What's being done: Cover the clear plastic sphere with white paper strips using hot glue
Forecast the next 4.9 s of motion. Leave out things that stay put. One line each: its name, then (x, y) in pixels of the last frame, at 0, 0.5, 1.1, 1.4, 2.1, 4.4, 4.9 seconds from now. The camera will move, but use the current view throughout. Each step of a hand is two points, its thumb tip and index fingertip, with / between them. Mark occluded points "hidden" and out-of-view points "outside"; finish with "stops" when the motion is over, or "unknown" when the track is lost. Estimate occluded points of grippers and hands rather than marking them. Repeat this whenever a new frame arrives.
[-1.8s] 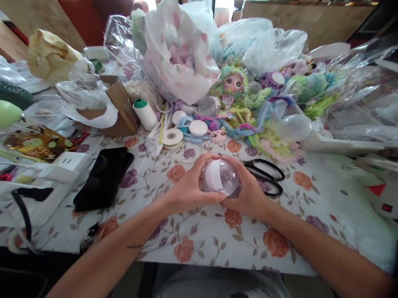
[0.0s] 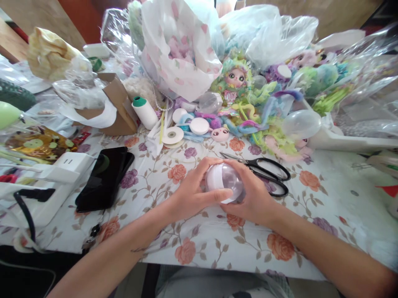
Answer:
clear plastic sphere with white paper strip: (224, 182) (226, 178) (226, 177) (225, 178) (226, 176) (254, 146) (253, 147)
black smartphone with timer app: (103, 177) (103, 177) (103, 177) (103, 177) (103, 177) hidden (162, 156)
left hand: (231, 192)/(226, 166) (223, 178)/(222, 154) (229, 187)/(227, 158) (228, 185)/(226, 158) (217, 170)/(225, 156) unknown
right hand: (223, 198)/(222, 162) (219, 196)/(224, 159) (221, 192)/(228, 158) (220, 192)/(228, 158) (217, 191)/(226, 156) (236, 170)/(235, 152) (213, 194)/(207, 166)

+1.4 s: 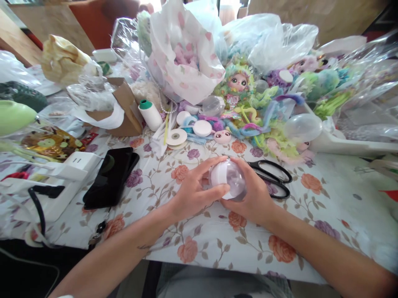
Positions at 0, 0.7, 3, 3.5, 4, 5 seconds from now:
clear plastic sphere with white paper strip: (228, 179) (228, 177) (256, 148) stops
black smartphone with timer app: (109, 176) (109, 176) hidden (167, 157) (208, 171) (211, 173)
left hand: (230, 185)/(229, 159) (220, 170)/(227, 158) unknown
right hand: (222, 193)/(230, 159) (219, 192)/(229, 158) (238, 171)/(237, 154) (215, 194)/(210, 167) (222, 189)/(218, 160) (217, 195)/(210, 176)

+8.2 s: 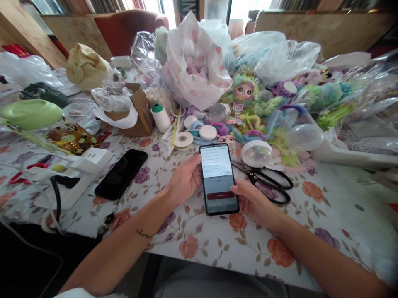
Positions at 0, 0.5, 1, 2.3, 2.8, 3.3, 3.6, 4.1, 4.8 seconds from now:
black smartphone with timer app: (219, 179) (219, 179) (219, 179) (146, 161) (133, 160) (136, 163) stops
left hand: (200, 155)/(211, 154) (201, 155)/(211, 154) (202, 155)/(212, 154) (138, 136)/(142, 134) (133, 141)/(133, 142) (132, 139)/(135, 143) (137, 138)/(137, 145) (144, 138)/(142, 136) (241, 168)/(238, 171)
right hand: (227, 187)/(216, 182) (227, 187)/(215, 182) (226, 185)/(216, 182) (226, 186)/(217, 192) (226, 187)/(217, 194) (223, 189)/(214, 196) (223, 190)/(215, 197) (250, 179)/(244, 181) (249, 165)/(266, 140)

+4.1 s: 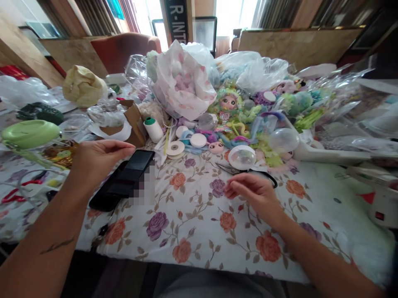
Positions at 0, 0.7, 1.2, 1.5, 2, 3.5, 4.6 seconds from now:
clear plastic sphere with white paper strip: (242, 157) (245, 157) (227, 184) (227, 186) (226, 187) (225, 185) (230, 176)
left hand: (138, 150)/(135, 148) (226, 172)/(224, 175) (219, 164)/(228, 164) (221, 170)/(231, 169) (221, 172)/(229, 168) (218, 167)/(226, 169) (218, 167)/(225, 163)
right hand: (233, 181)/(229, 183) (236, 168)/(249, 144) (224, 198)/(228, 166) (223, 198)/(227, 167) (223, 199)/(226, 166) (222, 200)/(233, 174) (230, 186)/(238, 169)

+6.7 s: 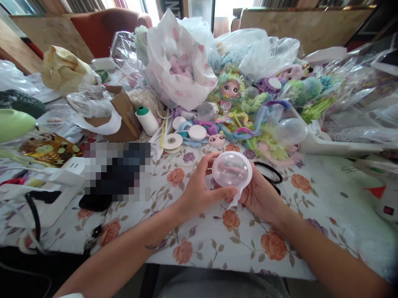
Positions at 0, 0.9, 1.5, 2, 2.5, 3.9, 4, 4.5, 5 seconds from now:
clear plastic sphere with white paper strip: (232, 171) (230, 187) (230, 190) (228, 181) (215, 168) (204, 157) (204, 157) (217, 166) (218, 166)
left hand: (237, 188)/(223, 155) (243, 222)/(235, 163) (238, 228)/(236, 169) (241, 209)/(230, 161) (227, 181)/(217, 148) unknown

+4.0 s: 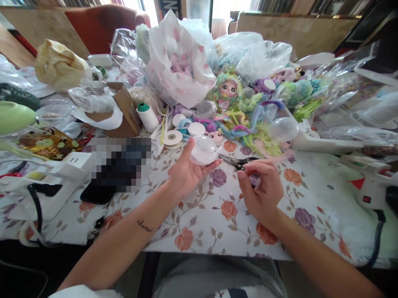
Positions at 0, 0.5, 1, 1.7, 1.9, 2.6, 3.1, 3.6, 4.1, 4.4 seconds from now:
clear plastic sphere with white paper strip: (203, 151) (216, 159) (217, 159) (198, 142) (201, 144) (215, 156) (178, 130) (205, 150) (214, 153) hidden
left hand: (194, 136)/(209, 140) (205, 146)/(222, 151) (206, 148)/(223, 148) (184, 136)/(202, 137) (187, 137)/(204, 138) (205, 144)/(220, 144) (164, 120)/(180, 118) (209, 155)/(204, 136) (234, 159)/(233, 144) (245, 159)/(246, 159)
right hand: (237, 171)/(238, 169) (223, 168)/(225, 170) (231, 166)/(228, 171) (240, 160)/(245, 161) (244, 155)/(244, 154) (228, 160)/(231, 154) (256, 146)/(254, 149) (275, 126)/(278, 127) (252, 132)/(250, 134) (255, 134)/(254, 137)

